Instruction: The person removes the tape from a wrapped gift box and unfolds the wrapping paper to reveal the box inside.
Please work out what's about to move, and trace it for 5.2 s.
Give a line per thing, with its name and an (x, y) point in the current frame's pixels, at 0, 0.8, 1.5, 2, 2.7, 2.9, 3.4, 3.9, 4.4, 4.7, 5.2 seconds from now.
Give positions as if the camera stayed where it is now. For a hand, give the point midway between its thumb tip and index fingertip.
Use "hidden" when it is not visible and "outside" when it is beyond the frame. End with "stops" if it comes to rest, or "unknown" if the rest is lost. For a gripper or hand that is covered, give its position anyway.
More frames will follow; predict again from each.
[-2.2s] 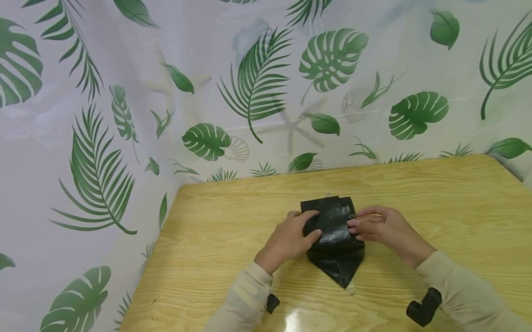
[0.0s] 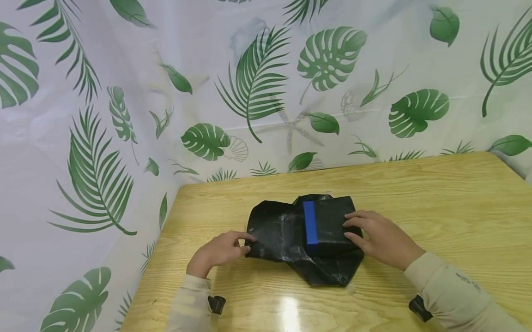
black wrapping paper: (306, 240) (300, 242) (306, 248) (310, 249) (315, 248) (318, 247) (326, 243) (336, 240) (337, 238) (342, 239) (345, 241)
left hand: (264, 237) (269, 232) (316, 219) (317, 221) (318, 222) (318, 222) (317, 222) (317, 222) (301, 222) (293, 233) (300, 232)
right hand: (346, 227) (346, 226) (344, 223) (318, 212) (351, 207) (366, 207) (395, 209) (414, 218) (409, 224) (408, 234) (381, 231)

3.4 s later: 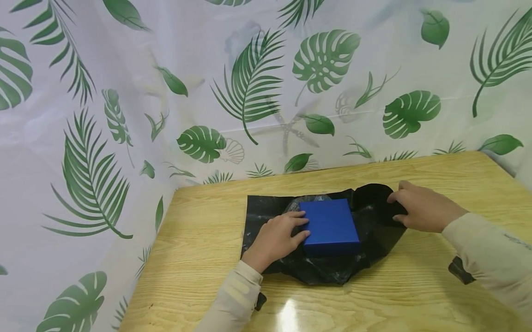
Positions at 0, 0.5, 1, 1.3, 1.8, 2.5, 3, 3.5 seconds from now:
black wrapping paper: (322, 243) (332, 240) (333, 238) (338, 239) (341, 241) stops
left hand: (314, 222) (314, 222) (298, 223) (290, 233) (297, 233) (301, 234) unknown
right hand: (389, 208) (408, 217) (404, 222) (403, 233) (377, 230) (373, 233) unknown

